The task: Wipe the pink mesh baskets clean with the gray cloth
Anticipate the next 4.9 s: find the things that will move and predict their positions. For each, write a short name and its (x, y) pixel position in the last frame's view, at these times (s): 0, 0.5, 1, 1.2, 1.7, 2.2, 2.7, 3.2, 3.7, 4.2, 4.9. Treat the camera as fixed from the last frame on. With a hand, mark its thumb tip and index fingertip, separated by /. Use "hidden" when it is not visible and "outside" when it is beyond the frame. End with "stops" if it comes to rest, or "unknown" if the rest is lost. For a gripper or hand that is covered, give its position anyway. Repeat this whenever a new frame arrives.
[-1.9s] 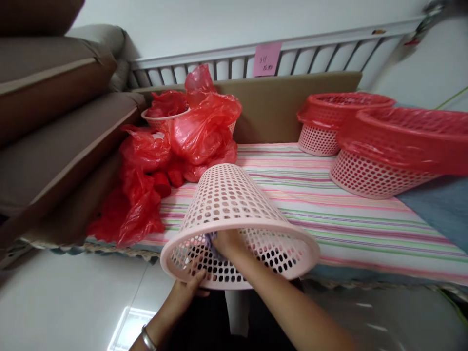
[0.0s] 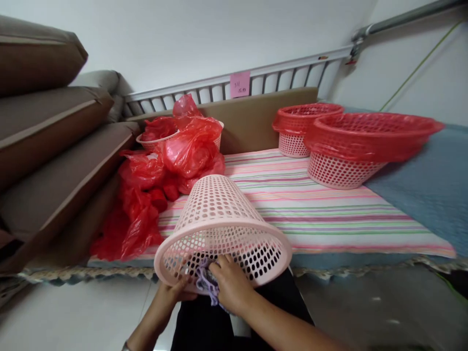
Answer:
pink mesh basket: (220, 233) (229, 231) (226, 230) (230, 230) (224, 229) (221, 229) (225, 231) (227, 236) (244, 232) (264, 226) (261, 237)
gray cloth with purple trim: (208, 281) (208, 266) (208, 252) (217, 296) (205, 248) (208, 240) (221, 310) (260, 300) (262, 257) (255, 265) (265, 249)
left hand: (191, 270)/(185, 254) (201, 269)/(197, 253) (203, 270)/(197, 256) (203, 274)/(198, 255) (205, 277)/(198, 257) (204, 279)/(199, 256) (201, 274)/(199, 255) (199, 275)/(195, 259) unknown

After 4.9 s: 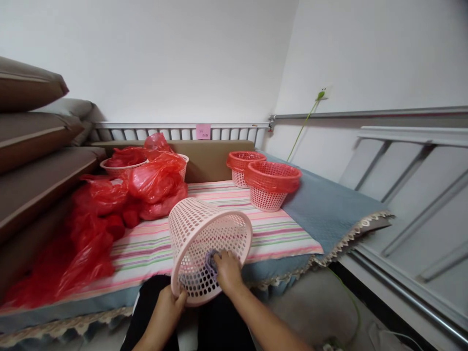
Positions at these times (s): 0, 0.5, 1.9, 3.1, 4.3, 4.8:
pink mesh basket: (207, 249) (206, 248) (174, 262) (150, 259) (139, 267) (160, 269)
gray cloth with purple trim: (212, 261) (194, 281) (183, 280) (156, 286) (162, 289) (166, 304)
left hand: (190, 287)/(189, 294) (190, 288)/(188, 297) (185, 288)/(176, 259) (146, 305)/(159, 282) (154, 316)/(168, 293) (157, 326)/(167, 310)
right hand: (221, 267)/(215, 259) (203, 278)/(197, 264) (201, 288)/(207, 273) (168, 298)/(181, 275) (163, 302)/(166, 305) (168, 327)/(169, 327)

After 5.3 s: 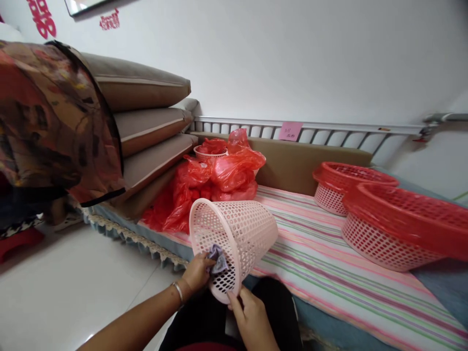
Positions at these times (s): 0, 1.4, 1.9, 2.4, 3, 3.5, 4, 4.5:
pink mesh basket: (231, 243) (218, 230) (220, 230) (223, 237) (227, 245) (227, 244) (227, 243) (216, 240)
gray cloth with purple trim: (217, 260) (204, 259) (214, 265) (225, 272) (213, 271) (218, 260) (212, 262) (218, 277)
left hand: (208, 272)/(220, 267) (206, 267)/(209, 267) unknown

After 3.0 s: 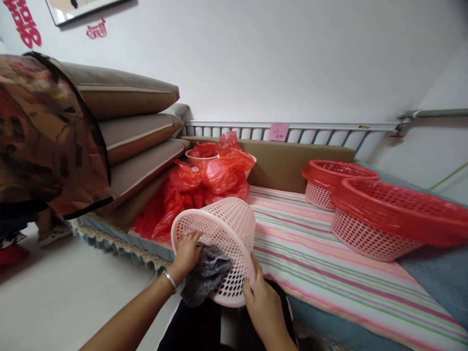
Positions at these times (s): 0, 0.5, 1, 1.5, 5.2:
pink mesh basket: (217, 248) (217, 247) (218, 246) (208, 243) hidden
gray cloth with purple trim: (205, 275) (210, 264) (204, 266) (211, 281) (215, 283)
left hand: (201, 246)/(206, 235) (206, 243)/(209, 243) (225, 270)/(222, 248) (210, 278)/(222, 261) (219, 316)/(227, 289)
right hand: (250, 277)/(252, 254) (250, 277)/(252, 254) (247, 279)/(253, 257) (221, 283)/(221, 283) unknown

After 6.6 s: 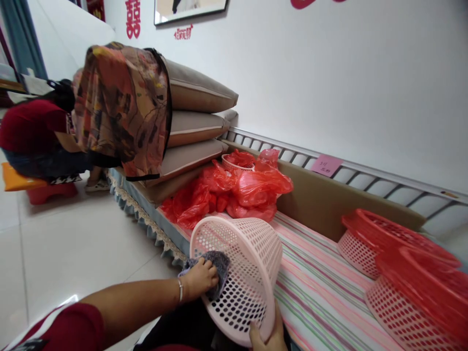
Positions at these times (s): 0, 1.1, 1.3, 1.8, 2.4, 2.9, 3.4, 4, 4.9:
pink mesh basket: (237, 273) (226, 261) (226, 263) (223, 263) (225, 267) (225, 264) (220, 263) (219, 264) (225, 263)
gray cloth with purple trim: (212, 271) (230, 283) (231, 291) (216, 272) (210, 262) (234, 296) (213, 265) (200, 267) (206, 270)
left hand: (214, 280)/(215, 279) (227, 302)/(234, 290) (230, 315)/(238, 302) (217, 292)/(225, 285) (210, 278)/(214, 277) (230, 320)/(240, 309) (217, 279)/(221, 279) (198, 283)/(203, 280) (206, 279)/(207, 281)
right hand: (252, 315)/(272, 301) (237, 305)/(238, 303) (240, 310)/(241, 304) (242, 309)/(245, 303) (251, 313)/(255, 303) (239, 316)/(237, 312) (240, 312)/(243, 300) (245, 313)/(252, 294) (247, 306)/(262, 289)

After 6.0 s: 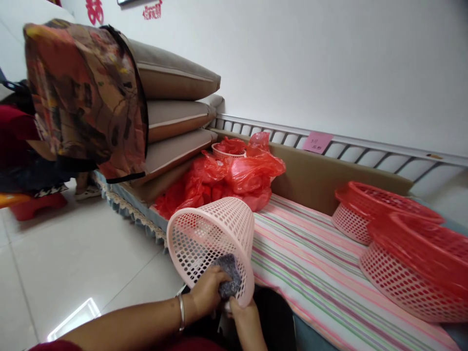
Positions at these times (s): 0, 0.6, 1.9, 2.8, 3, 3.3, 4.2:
gray cloth with purple trim: (227, 276) (208, 263) (222, 275) (198, 259) (201, 259) (227, 275) (231, 279)
left hand: (222, 290)/(231, 283) (211, 269)/(215, 270) (221, 287)/(224, 286) (200, 272)/(202, 272) (206, 266)/(207, 267) (224, 292)/(232, 284) (227, 297)/(232, 291)
right hand: (232, 294)/(232, 281) (237, 295)/(248, 274) (240, 301)/(241, 282) (237, 302)/(239, 284) (236, 298)/(247, 273) (233, 295)/(233, 282) (233, 297)/(234, 283)

